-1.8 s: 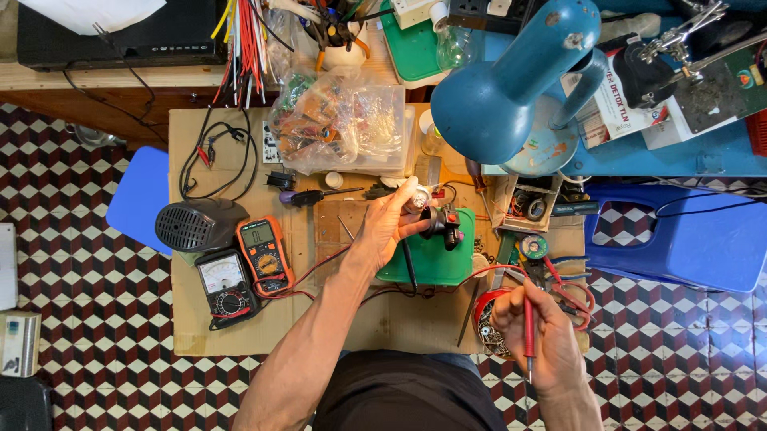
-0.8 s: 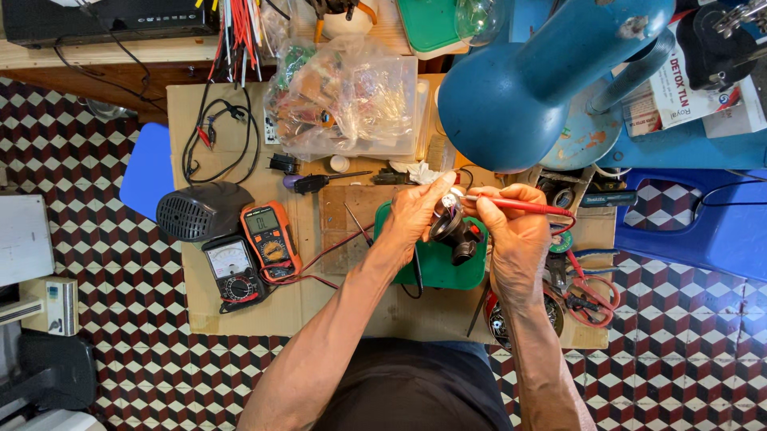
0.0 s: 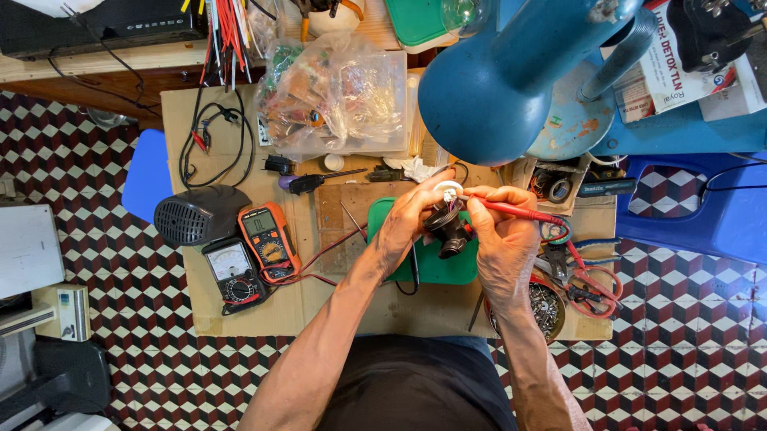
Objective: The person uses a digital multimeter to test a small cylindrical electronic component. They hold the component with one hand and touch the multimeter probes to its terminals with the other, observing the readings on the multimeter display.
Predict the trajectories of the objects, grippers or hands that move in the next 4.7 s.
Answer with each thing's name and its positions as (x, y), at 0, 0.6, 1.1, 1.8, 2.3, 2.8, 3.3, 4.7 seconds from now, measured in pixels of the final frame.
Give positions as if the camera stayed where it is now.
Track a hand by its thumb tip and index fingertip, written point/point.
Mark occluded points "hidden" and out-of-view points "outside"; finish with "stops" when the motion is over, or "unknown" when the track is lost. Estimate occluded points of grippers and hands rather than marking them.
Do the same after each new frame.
black cylindrical lamp component with silver reflector: (447, 221) (448, 223) (450, 223) (457, 221) (456, 224) (456, 225) (462, 227) (462, 228)
left hand: (436, 190)/(458, 180) (441, 198)/(447, 167) (445, 203)/(446, 167) (451, 208)/(448, 167) (456, 214)/(451, 174) (458, 215)/(452, 175) (460, 222)/(465, 177) (460, 223)/(462, 177)
right hand: (474, 203)/(493, 194) (476, 206)/(496, 193) (480, 206)/(496, 195) (484, 207)/(500, 196) (488, 209)/(504, 196) stops

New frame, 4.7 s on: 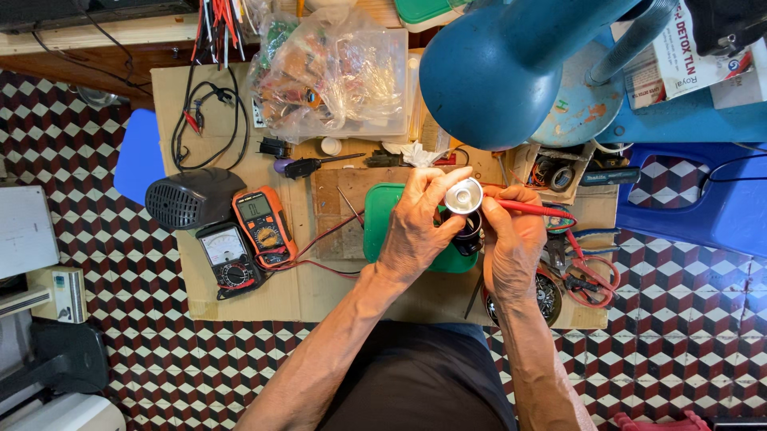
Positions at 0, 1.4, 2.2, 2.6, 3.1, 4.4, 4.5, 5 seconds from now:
black cylindrical lamp component with silver reflector: (465, 219) (447, 209) (448, 209) (447, 209) (447, 210) (448, 209) (448, 209) (451, 218)
left hand: (463, 214)/(466, 166) (431, 184)/(451, 180) (432, 181)/(453, 179) (431, 181)/(452, 180) (432, 181)/(453, 180) (431, 180)/(453, 178) (430, 180)/(452, 179) (432, 199)/(429, 183)
right hand: (492, 203)/(509, 191) (476, 201)/(486, 191) (476, 198)/(486, 188) (475, 198)/(485, 188) (476, 198)/(484, 188) (478, 197)/(487, 186) (477, 197)/(486, 186) (479, 205)/(488, 197)

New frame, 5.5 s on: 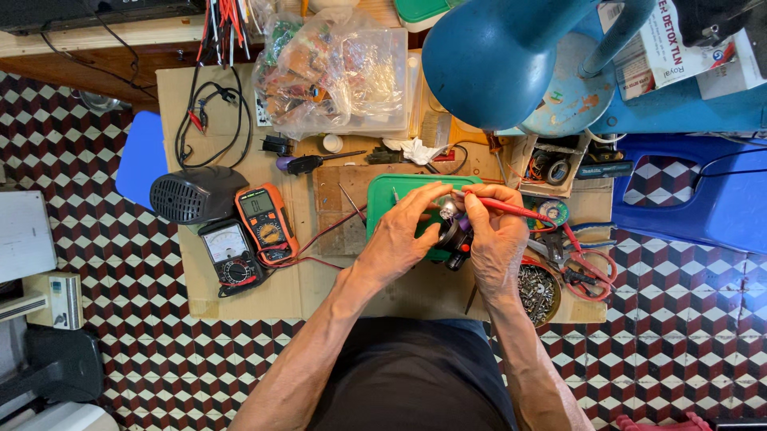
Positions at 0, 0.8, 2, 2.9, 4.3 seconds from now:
red multimeter probe: (503, 206) (506, 283) (560, 276) (499, 211) (503, 213)
left hand: (439, 227)/(450, 183) (451, 234)/(447, 221) (441, 232)/(439, 218) (442, 219)/(442, 199) (443, 216)/(446, 194)
right hand: (472, 197)/(480, 190) (473, 271)/(501, 251) (521, 247)/(522, 231) (470, 205)/(474, 202) (472, 207)/(479, 203)

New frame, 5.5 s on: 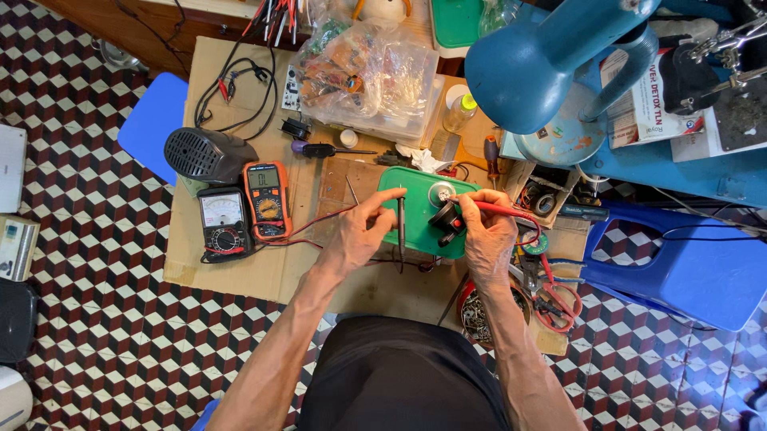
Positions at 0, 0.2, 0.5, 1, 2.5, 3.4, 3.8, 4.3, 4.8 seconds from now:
black multimeter probe: (401, 219) (413, 217) (403, 227) (348, 185) (406, 200) stops
left hand: (391, 215)/(401, 191) (387, 223)/(407, 197) (402, 217)/(406, 210) (370, 183)/(370, 176) (432, 197)/(433, 191) stops

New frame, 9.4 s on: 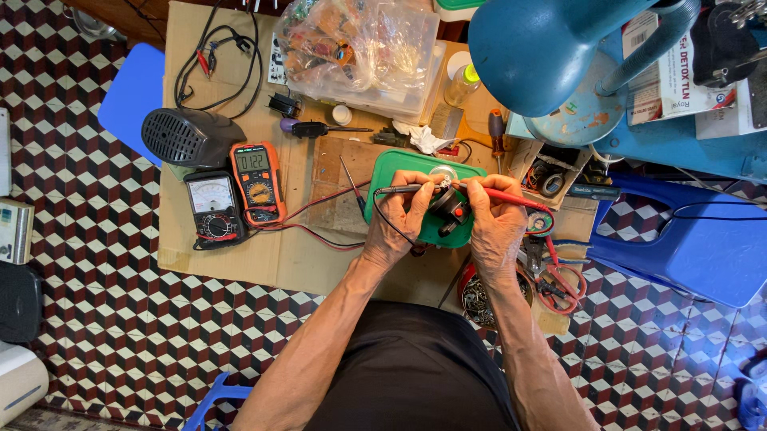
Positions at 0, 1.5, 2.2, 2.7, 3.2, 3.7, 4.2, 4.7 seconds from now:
black multimeter probe: (405, 188) (404, 191) (399, 187) (388, 182) (394, 180) stops
left hand: (428, 186)/(428, 184) (427, 187)/(428, 185) (423, 183)/(426, 180) (410, 176)/(414, 175) (419, 177)/(423, 177) stops

